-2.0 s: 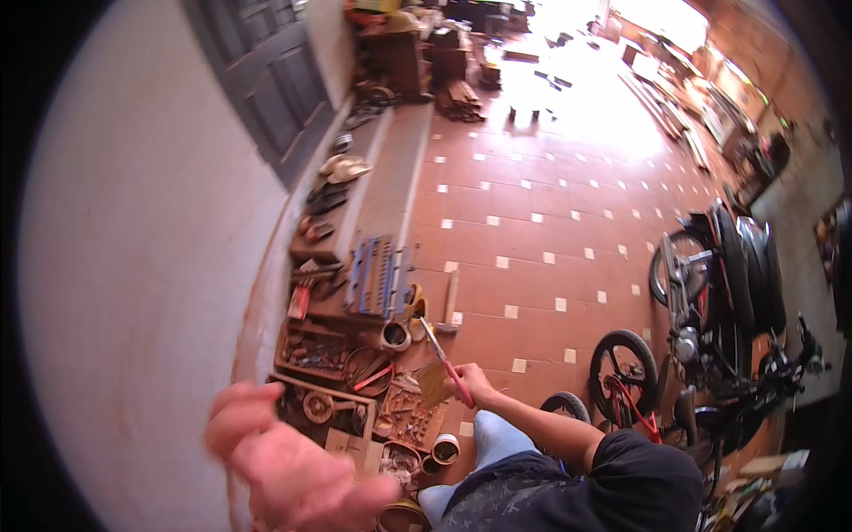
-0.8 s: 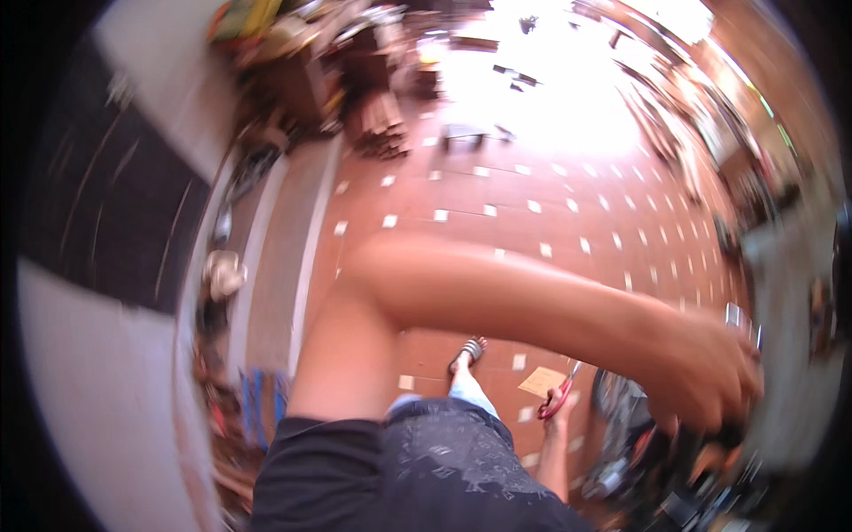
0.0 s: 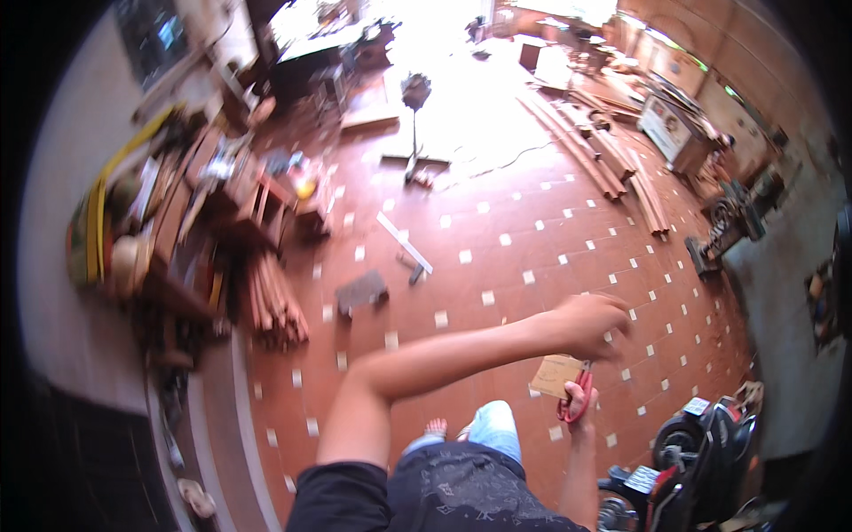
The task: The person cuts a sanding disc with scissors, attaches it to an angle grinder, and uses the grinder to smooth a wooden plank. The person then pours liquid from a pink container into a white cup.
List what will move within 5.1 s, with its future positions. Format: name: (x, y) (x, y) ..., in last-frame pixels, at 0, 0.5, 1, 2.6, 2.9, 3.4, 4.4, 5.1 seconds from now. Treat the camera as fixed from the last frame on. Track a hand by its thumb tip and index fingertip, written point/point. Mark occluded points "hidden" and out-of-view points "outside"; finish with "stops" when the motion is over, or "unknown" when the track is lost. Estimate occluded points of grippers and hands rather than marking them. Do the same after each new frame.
red-handled scissors: (582, 386) (545, 158) (528, 96) (487, 16) (470, 12) (459, 10) (435, 6) (422, 4)
sandpaper piece with yellow backing: (555, 375) (527, 166) (507, 100) (478, 19) (462, 14) (450, 12) (429, 7) (418, 6)
left hand: (609, 358)/(617, 338) (511, 159)/(512, 164) (504, 97)/(502, 100) (478, 21)/(477, 21) (462, 15)/(461, 16) (450, 14)/(447, 14) (427, 7)/(427, 8) (417, 6)/(417, 7)
right hand: (569, 383)/(567, 388) (541, 167)/(541, 170) (520, 99)/(525, 102) (480, 18)/(482, 19) (464, 13)/(466, 14) (453, 11)/(455, 11) (431, 6)/(434, 7) (420, 5)/(421, 5)

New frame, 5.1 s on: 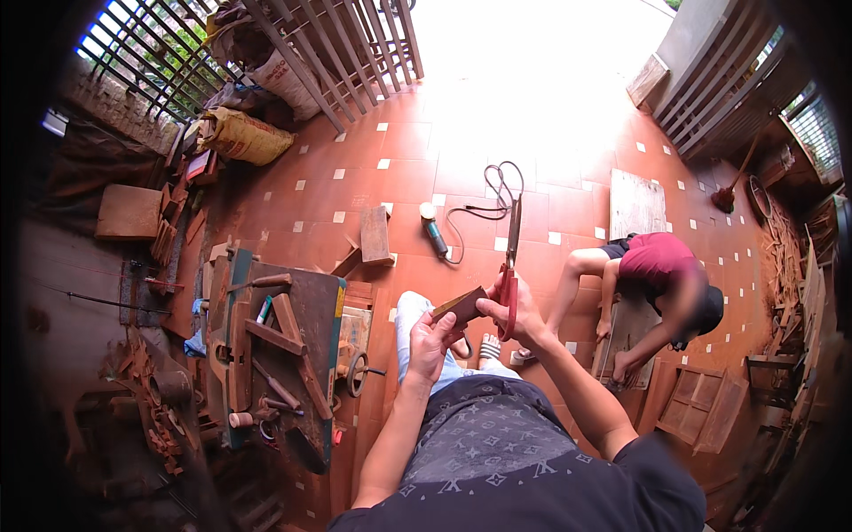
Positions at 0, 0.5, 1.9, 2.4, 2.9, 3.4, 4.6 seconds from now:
red-handled scissors: (510, 270) (495, 152) (504, 42) (504, 34) (499, 115) (510, 174) (495, 161)
sandpaper piece with yellow backing: (461, 309) (453, 170) (463, 42) (476, 28) (482, 96) (495, 160) (497, 137)
left hand: (450, 313)/(451, 308) (446, 171)/(448, 177) (457, 39)/(455, 41) (474, 24)/(466, 26) (485, 91)/(480, 91) (496, 157)/(493, 156) (498, 133)/(495, 135)
right hand: (479, 302)/(496, 289) (467, 166)/(485, 162) (477, 43)/(488, 46) (485, 30)/(491, 35) (487, 100)/(490, 110) (499, 164)/(504, 173) (489, 153)/(489, 162)

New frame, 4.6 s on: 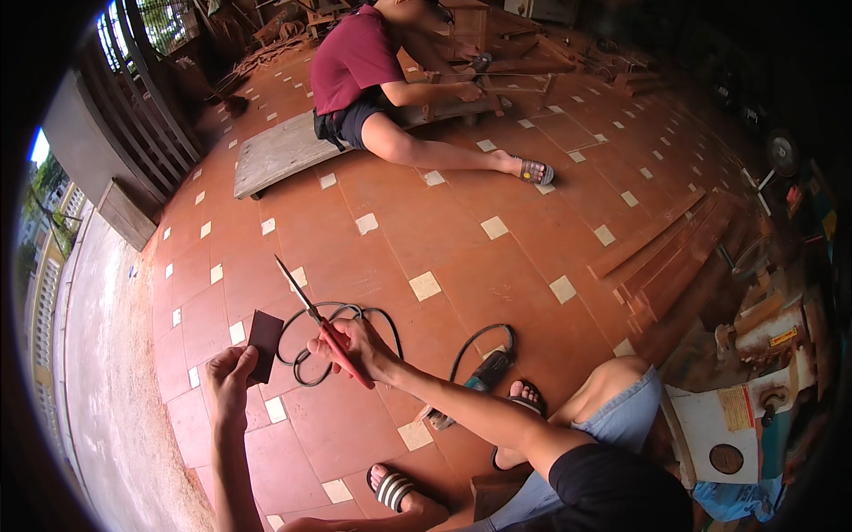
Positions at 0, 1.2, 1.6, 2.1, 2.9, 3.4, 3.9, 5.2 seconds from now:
red-handled scissors: (325, 326) (336, 413) (337, 412) (337, 415) (339, 417) (337, 405) (333, 404) (327, 411)
sandpaper piece with yellow backing: (264, 346) (290, 385) (295, 383) (296, 385) (302, 390) (256, 382) (284, 376) (233, 372)
left hand: (252, 346)/(259, 354) (282, 383)/(284, 394) (287, 382)/(289, 393) (288, 385)/(292, 396) (295, 388)/(295, 400) (255, 381)/(251, 392) (286, 378)/(277, 390) (239, 377)/(238, 386)
right hand: (312, 343)/(331, 347) (330, 434)/(350, 421) (327, 429)/(352, 423) (329, 430)/(350, 432) (331, 430)/(359, 432) (337, 427)/(352, 419) (329, 425)/(346, 418) (326, 434)/(347, 422)

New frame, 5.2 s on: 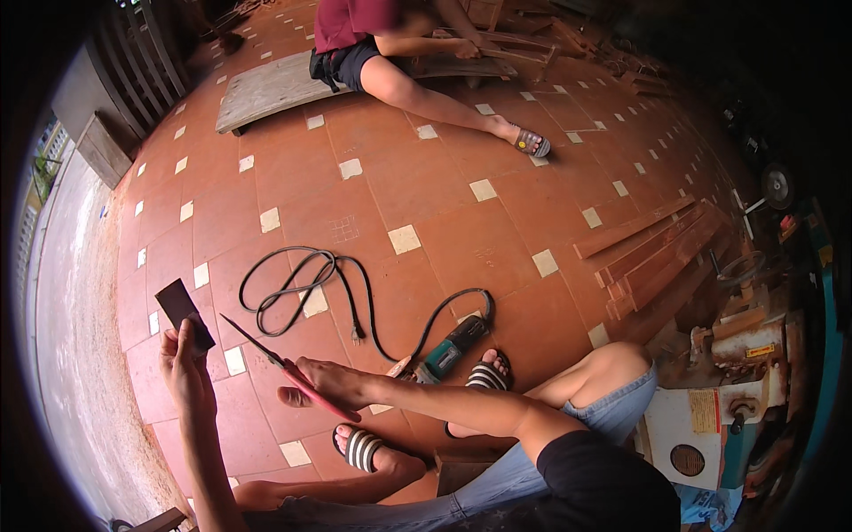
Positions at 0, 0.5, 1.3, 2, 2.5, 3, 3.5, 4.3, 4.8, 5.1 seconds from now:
red-handled scissors: (288, 368) (336, 360) (350, 361) stops
sandpaper piece with yellow backing: (185, 317) (273, 401) (298, 409) stops
wooden frame saw: (516, 53) (516, 53) (516, 53) (521, 87) (579, 31) (606, 19) (559, 46) (513, 73) (505, 80) (507, 70)
left hand: (192, 324)/(191, 335) (274, 409)/(268, 399) (243, 379)/(238, 357) (428, 45)/(420, 52) (552, 31)/(558, 25) (555, 37)/(552, 47) (565, 45)/(548, 46) (420, 62)/(403, 81) (360, 50)/(352, 57) (369, 46)/(362, 53)
right hand: (285, 395)/(309, 382) (343, 368)/(348, 353) (500, 168)/(517, 167) (550, 97)/(562, 98) (647, 78)/(649, 67) (679, 12)/(689, 11) (419, 36)/(438, 53) (417, 64)/(408, 71) (435, 80)/(422, 91) (444, 67)/(429, 75)

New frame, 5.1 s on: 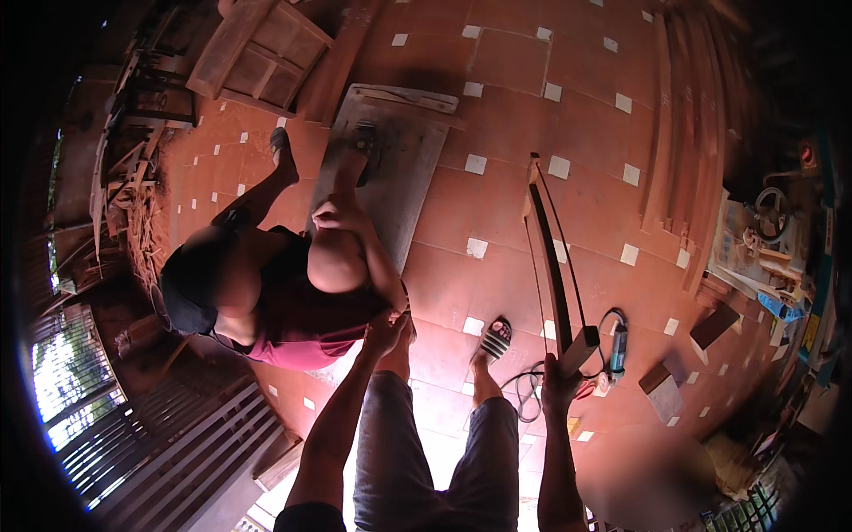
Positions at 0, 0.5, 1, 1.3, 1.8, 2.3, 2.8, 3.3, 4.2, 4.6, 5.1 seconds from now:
wooden frame saw: (552, 263) (533, 220) (504, 153) (499, 144) (473, 138) (462, 129) (463, 128) (463, 135) (459, 146) (462, 136) (462, 135)
left hand: (406, 316)/(400, 314) (401, 276)/(394, 268) (414, 158)/(415, 146) (422, 120)/(431, 112) (443, 122)/(452, 106) (447, 123)/(454, 113) stops
right hand: (548, 356)/(550, 370) (536, 308)/(538, 324) (498, 229)/(500, 242) (493, 210)/(493, 225) (456, 204)/(451, 212) (446, 188)/(444, 197) (443, 183)/(440, 193) (436, 188)/(433, 196) (428, 197)/(423, 211) (433, 195)/(427, 207) (436, 191)/(430, 203)

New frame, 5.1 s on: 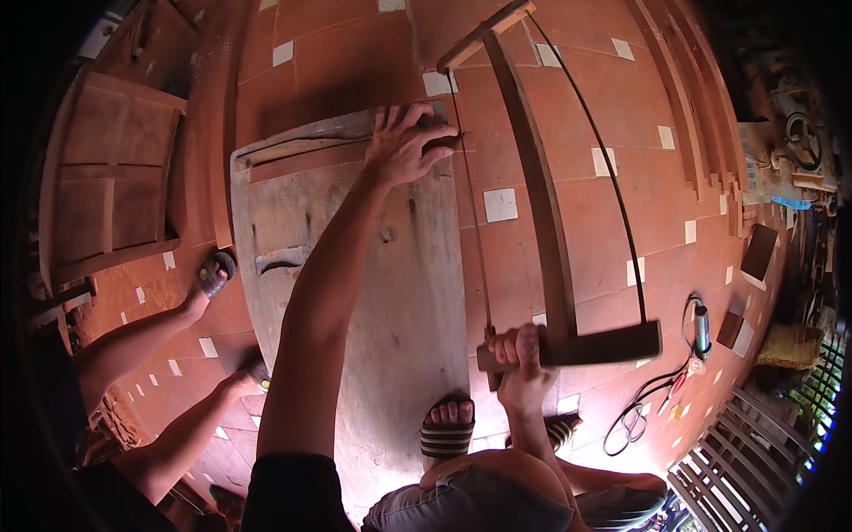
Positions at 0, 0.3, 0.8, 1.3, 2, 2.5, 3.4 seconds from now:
wooden frame saw: (537, 180) (531, 135) (529, 138) (534, 149) (525, 127) (523, 123) (544, 174)
right hand: (529, 322)/(524, 347) (526, 271)/(521, 298) (527, 264)/(519, 295) (533, 269)/(528, 294) (524, 241)/(521, 267) (518, 229)/(517, 255) (540, 315)/(535, 345)

